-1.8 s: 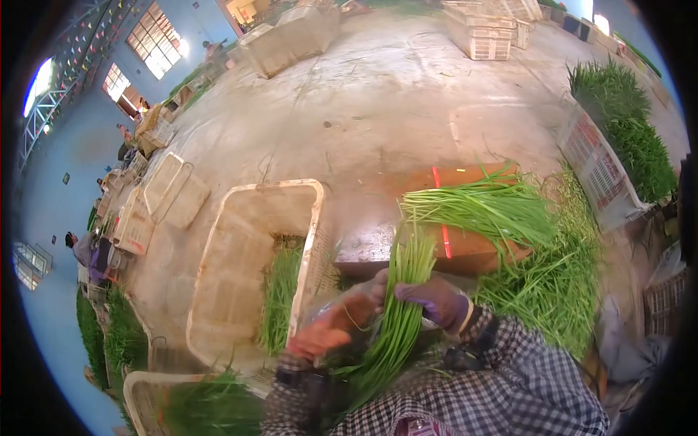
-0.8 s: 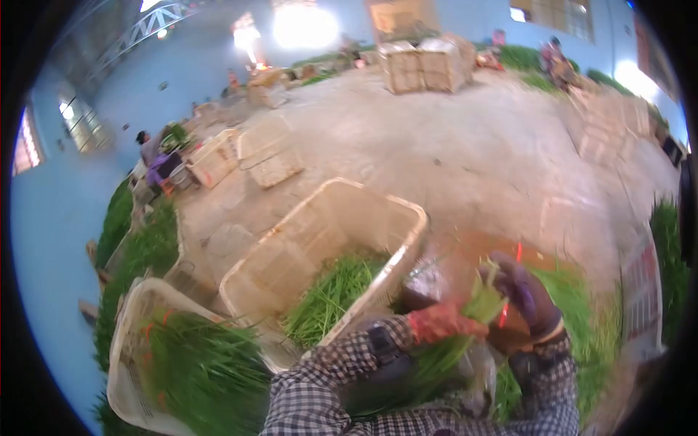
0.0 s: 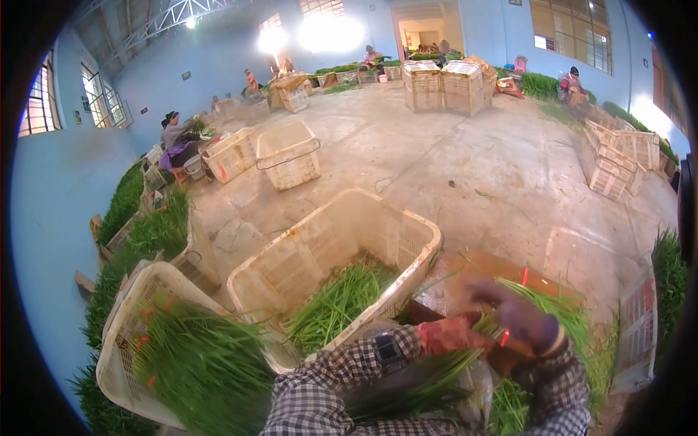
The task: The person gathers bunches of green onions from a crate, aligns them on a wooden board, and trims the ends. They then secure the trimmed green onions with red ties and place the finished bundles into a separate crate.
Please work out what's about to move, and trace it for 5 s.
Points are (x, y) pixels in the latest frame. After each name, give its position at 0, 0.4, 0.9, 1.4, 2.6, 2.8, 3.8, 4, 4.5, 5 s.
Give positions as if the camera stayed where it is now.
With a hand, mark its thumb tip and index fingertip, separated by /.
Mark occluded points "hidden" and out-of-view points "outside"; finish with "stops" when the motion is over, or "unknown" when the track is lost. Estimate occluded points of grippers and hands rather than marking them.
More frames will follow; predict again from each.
thick bunch of green onions: (456, 360) (447, 364) (441, 371) (436, 379) (439, 242) (504, 214) (540, 301) (537, 305) (529, 305) hidden
left hand: (485, 347)/(494, 337) (485, 349)/(493, 346) (479, 348)/(491, 341) (473, 347)/(488, 336) (475, 176)/(474, 161) (511, 161)/(505, 142) (535, 278)/(534, 269) (534, 297)/(533, 288) (531, 298)/(527, 295) (407, 258)/(401, 240)
right hand: (503, 311)/(473, 290) (486, 306)/(466, 283) (461, 329)/(446, 295) (457, 353)/(444, 305) (415, 236)/(452, 174) (486, 227)/(500, 199) (539, 307)/(541, 303) (538, 307)/(541, 303) (542, 300)/(549, 274) (534, 303)/(541, 276)

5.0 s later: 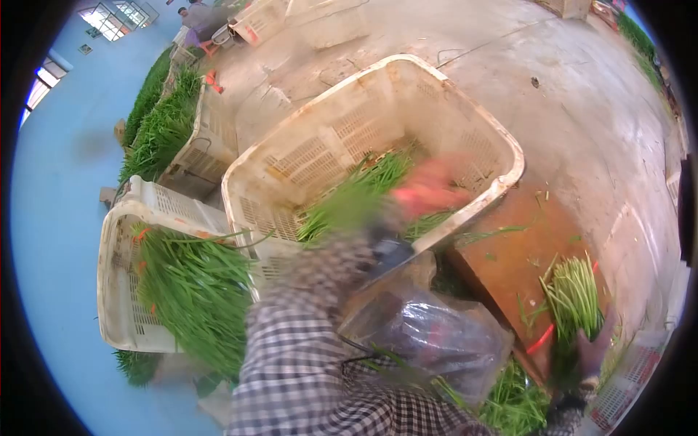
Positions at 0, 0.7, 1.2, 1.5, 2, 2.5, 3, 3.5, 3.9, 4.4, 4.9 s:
small bunch of green onions: hidden hidden (344, 229) (346, 226) (339, 210) (328, 210) (354, 258) (419, 379) (471, 408) (475, 425) (477, 420)
left hand: (468, 203)/(466, 165) (302, 222)/(304, 206) (319, 240)/(317, 231) (319, 240)/(317, 233) (315, 235)/(317, 234) (347, 264)/(352, 253) (330, 273)/(347, 227) (406, 383)/(434, 376) (447, 431)/(455, 416) outside/(470, 428) outside/(475, 422)
right hand: (584, 333)/(609, 304) (540, 314)/(567, 287) (519, 318)/(534, 298) (524, 327)/(533, 311) (509, 287)/(511, 270) (331, 266)/(324, 250) (383, 319)/(363, 308) (480, 415)/(458, 398) outside/(519, 435) (514, 423)/(514, 410) outside

